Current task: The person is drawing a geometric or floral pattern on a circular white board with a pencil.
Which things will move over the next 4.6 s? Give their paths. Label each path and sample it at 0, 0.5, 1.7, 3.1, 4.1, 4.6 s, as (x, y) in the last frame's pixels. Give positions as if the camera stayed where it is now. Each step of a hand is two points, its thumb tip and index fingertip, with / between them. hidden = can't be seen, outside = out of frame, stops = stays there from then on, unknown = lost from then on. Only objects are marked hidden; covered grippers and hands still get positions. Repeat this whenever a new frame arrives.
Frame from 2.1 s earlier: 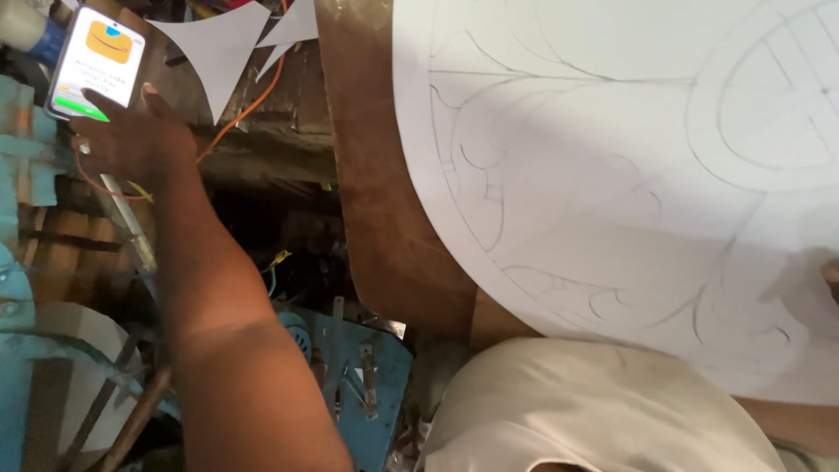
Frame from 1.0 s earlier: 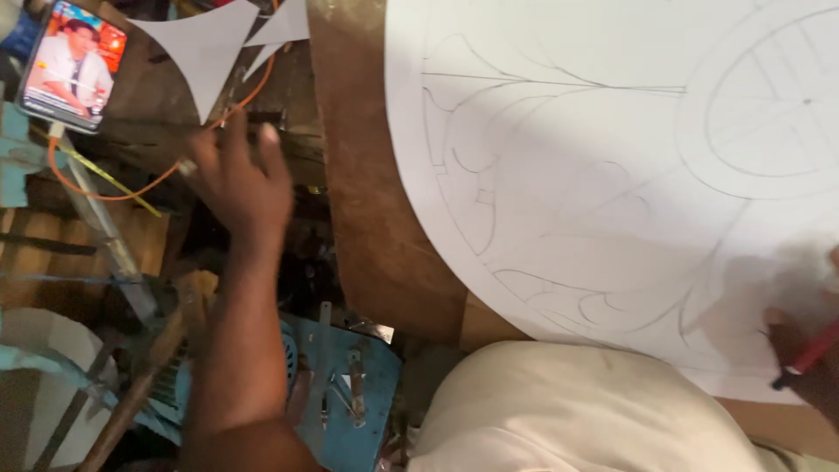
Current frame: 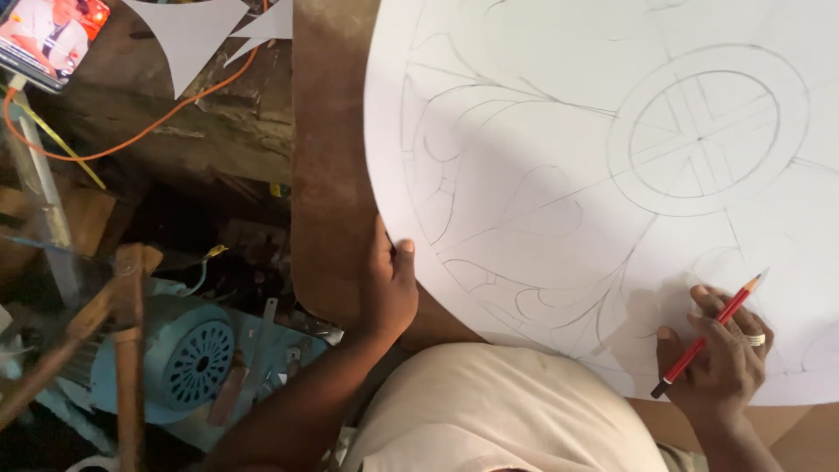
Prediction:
circular white board with pencil pattern: (675, 151) (691, 160) (678, 249) stops
red and black pencil: (709, 334) (738, 339) (692, 151) (679, 157) (672, 155) (676, 150)
left hand: (408, 241)/(398, 211) (431, 225)/(405, 179) (485, 253)/(480, 203) stops
right hand: (665, 324)/(691, 320) (696, 316)/(722, 316) (634, 148)/(635, 151) (623, 153)/(623, 154) (618, 146)/(619, 147) (627, 140)/(625, 144)

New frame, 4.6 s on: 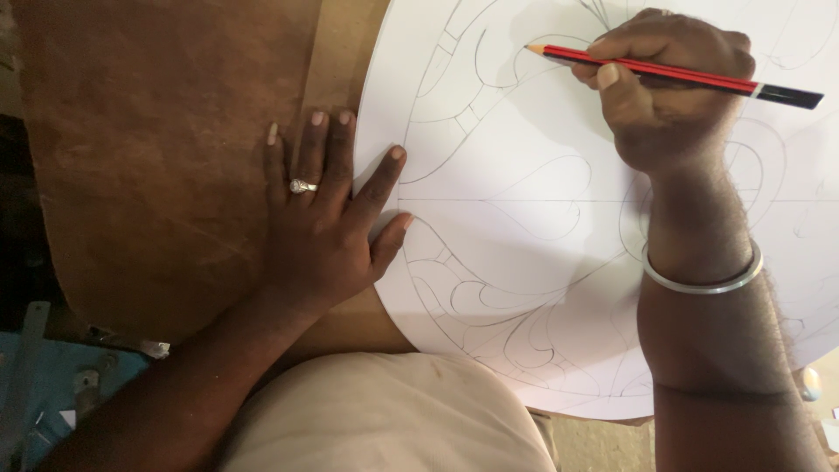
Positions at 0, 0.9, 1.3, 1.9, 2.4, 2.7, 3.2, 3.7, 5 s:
circular white board with pencil pattern: (640, 199) (640, 199) (640, 199) (640, 199) (640, 199) (773, 97) outside (574, 43) (574, 43)
red and black pencil: (674, 73) (669, 81) (669, 82) (665, 77) (698, 71) (685, 170) (654, 82) (557, 171) (552, 159)
left hand: (412, 217)/(402, 147) (412, 217)/(402, 147) (411, 219)/(403, 149) (412, 218)/(401, 148) (407, 217)/(385, 149) (378, 187)/(365, 146) (380, 263)/(394, 240) (426, 273)/(406, 195) (424, 275)/(403, 194)
right hand: (611, 54)/(601, 61) (599, 65)/(596, 68) (600, 71)/(595, 73) (604, 57)/(597, 60) (648, 61)/(650, 45) (657, 152)/(683, 117) (626, 89)/(653, 38) (523, 150)/(518, 137) (491, 134)/(500, 146)

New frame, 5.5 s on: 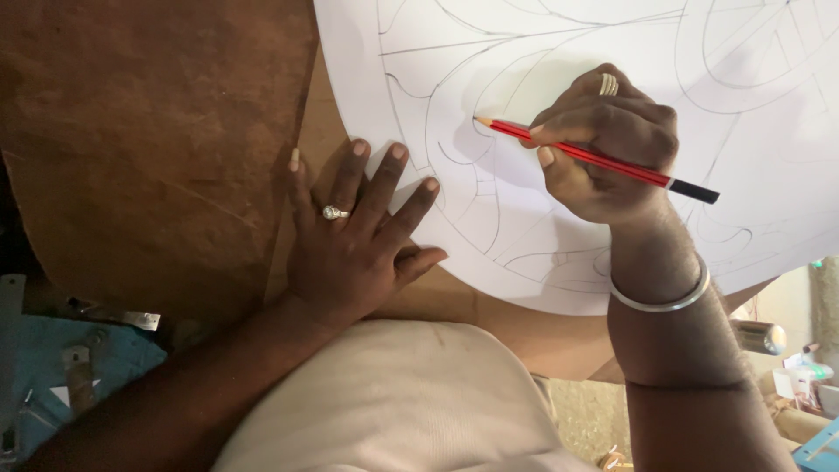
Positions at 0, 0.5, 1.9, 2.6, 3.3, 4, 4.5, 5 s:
red and black pencil: (596, 159) (592, 159) (597, 163) (582, 173) (583, 166) (586, 165) (597, 159) (594, 160)
right hand: (539, 130)/(546, 140) (536, 130)/(543, 137) (555, 128)/(560, 130) (543, 136)/(550, 138) (547, 128)/(554, 131) (557, 121)/(566, 122) (566, 120)/(573, 120) (574, 117)/(581, 112)

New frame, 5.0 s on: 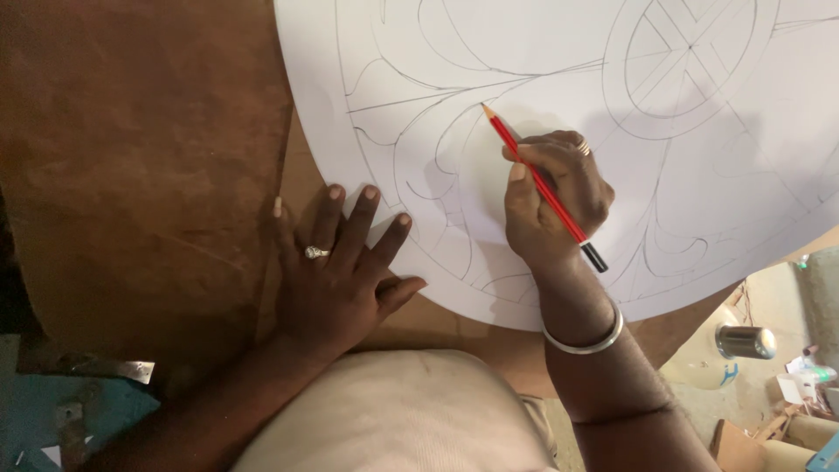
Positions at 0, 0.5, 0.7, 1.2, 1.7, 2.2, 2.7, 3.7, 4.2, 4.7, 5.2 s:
red and black pencil: (544, 187) (555, 185) (546, 186) (545, 184) (543, 186) (527, 195) (533, 204) (497, 332) (521, 325) (516, 212) (504, 215)
right hand: (523, 151)/(528, 147) (530, 152)/(537, 146) (521, 153)/(529, 148) (519, 153)/(522, 150) (520, 151)/(525, 149) (494, 163)/(500, 163) (500, 180)/(503, 177) (470, 315)/(468, 305) (497, 315)/(495, 297) (482, 195)/(483, 184) (471, 196)/(476, 189)

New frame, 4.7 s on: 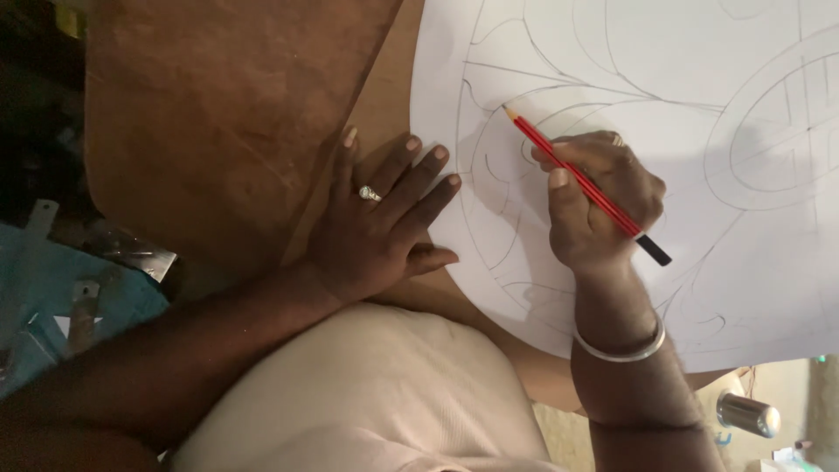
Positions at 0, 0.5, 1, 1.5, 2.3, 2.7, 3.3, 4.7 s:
red and black pencil: (586, 185) (572, 185) (568, 188) (568, 190) (566, 199) (564, 198) (568, 204) (574, 213)
right hand: (557, 158)/(560, 149) (545, 157)/(550, 154) (540, 157)/(545, 158) (538, 159)/(542, 162) (541, 163)/(541, 167) (536, 168)/(538, 168) (536, 178)/(535, 175) (534, 190)/(533, 191)

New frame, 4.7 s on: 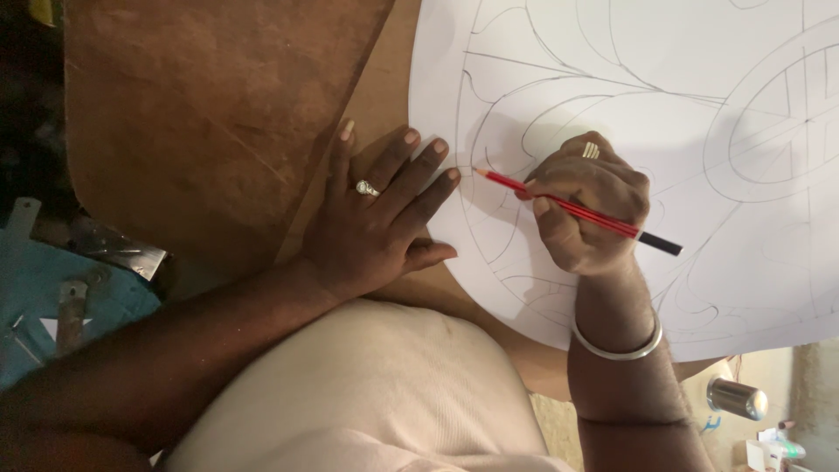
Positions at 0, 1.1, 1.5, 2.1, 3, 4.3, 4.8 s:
red and black pencil: (577, 210) (586, 221) (552, 280) (725, 320) (749, 355) hidden hidden
left hand: (456, 257)/(453, 174) (457, 259)/(451, 174) (457, 256)/(455, 175) (459, 266)/(460, 183) (462, 268)/(467, 188) stops
right hand: (536, 187)/(535, 187) (547, 207)/(545, 214) (529, 263)/(524, 257) (705, 313)/(719, 301) (732, 332)/(742, 331) unknown

